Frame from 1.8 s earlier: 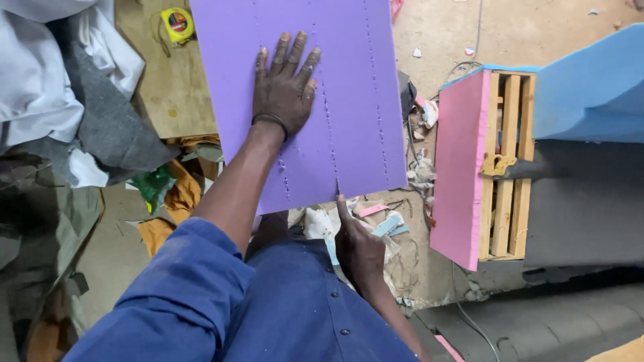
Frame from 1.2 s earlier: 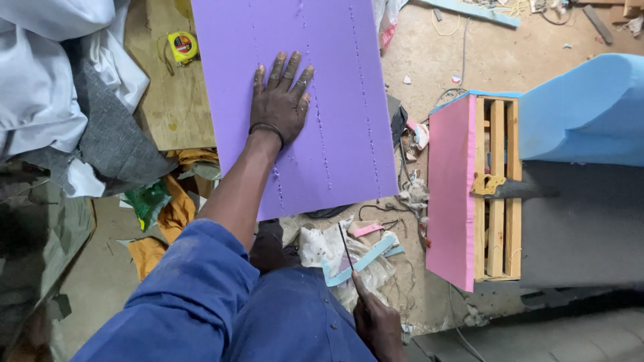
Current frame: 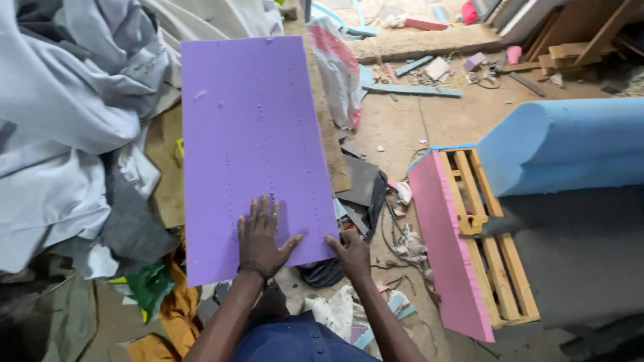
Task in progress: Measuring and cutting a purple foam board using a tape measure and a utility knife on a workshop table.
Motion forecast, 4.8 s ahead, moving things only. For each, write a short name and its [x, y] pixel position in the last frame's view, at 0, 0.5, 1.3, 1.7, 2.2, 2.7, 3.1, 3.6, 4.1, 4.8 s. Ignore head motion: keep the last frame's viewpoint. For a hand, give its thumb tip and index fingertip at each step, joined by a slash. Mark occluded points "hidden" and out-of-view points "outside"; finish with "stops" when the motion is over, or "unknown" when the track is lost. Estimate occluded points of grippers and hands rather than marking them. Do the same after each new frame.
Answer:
purple foam board: [257, 151] [251, 147] [255, 148] [257, 141] [255, 137] [258, 136] [256, 136] [255, 135] [256, 135] [262, 136]
thin dark cutting blade: [339, 219] [343, 223] [320, 148] [301, 93] [289, 41] [290, 44] [293, 49] [296, 80] [297, 76] [301, 92]
left hand: [301, 239]/[278, 204] [293, 211]/[274, 198] [289, 153]/[266, 128] [290, 148]/[266, 124] [290, 143]/[266, 120] stops
right hand: [324, 237]/[336, 238] [328, 237]/[335, 239] [321, 173]/[323, 155] [306, 128]/[305, 105] [296, 70]/[292, 55] [295, 72]/[294, 57] [297, 71]/[292, 57] [306, 105]/[302, 88] [304, 96]/[298, 80] [307, 115]/[300, 96]

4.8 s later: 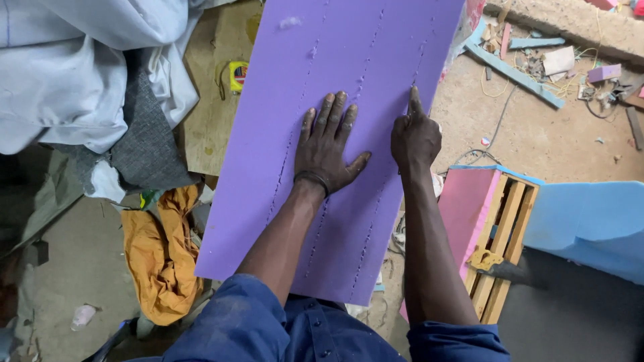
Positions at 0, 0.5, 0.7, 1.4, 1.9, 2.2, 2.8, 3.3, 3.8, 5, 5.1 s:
purple foam board: [337, 126] [334, 126] [333, 125] [330, 129] [325, 137] [324, 139] [325, 148] [324, 153] [322, 159] [332, 149] [333, 149]
thin dark cutting blade: [415, 84] [397, 145] [406, 112] [391, 169] [375, 216] [377, 215] [359, 263] [362, 242] [348, 290] [432, 295] [437, 252]
left hand: [370, 155]/[353, 107] [367, 157]/[351, 108] [369, 156]/[353, 107] [368, 158]/[353, 108] [366, 156]/[353, 107] [366, 157]/[353, 109] [366, 159]/[355, 113] [364, 156]/[353, 112] [365, 154]/[353, 112] [349, 153]/[340, 112] [318, 136]/[298, 98]
right hand: [405, 120]/[410, 88] [389, 187]/[397, 155] [395, 153]/[402, 120] [381, 210]/[389, 178] [369, 256]/[378, 226] [371, 257]/[379, 229] [352, 308]/[358, 282] [353, 272]/[364, 252] [336, 327]/[346, 308] [409, 330]/[410, 322] [412, 278]/[412, 282]

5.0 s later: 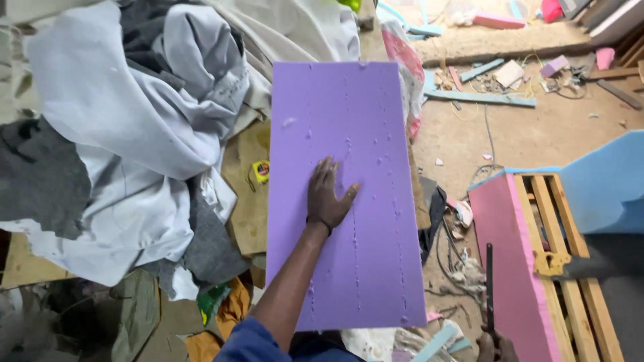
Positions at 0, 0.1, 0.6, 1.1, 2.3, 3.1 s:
thin dark cutting blade: [490, 290] [472, 245] [411, 176] [403, 182] stops
left hand: [355, 186]/[337, 162] [328, 182]/[305, 162] [299, 187]/[255, 178] [290, 173]/[276, 189] [288, 179]/[275, 189] [295, 182]/[262, 177]
right hand: [486, 334]/[484, 327] [461, 278]/[466, 285] [393, 210]/[409, 206] [391, 211]/[408, 208] stops

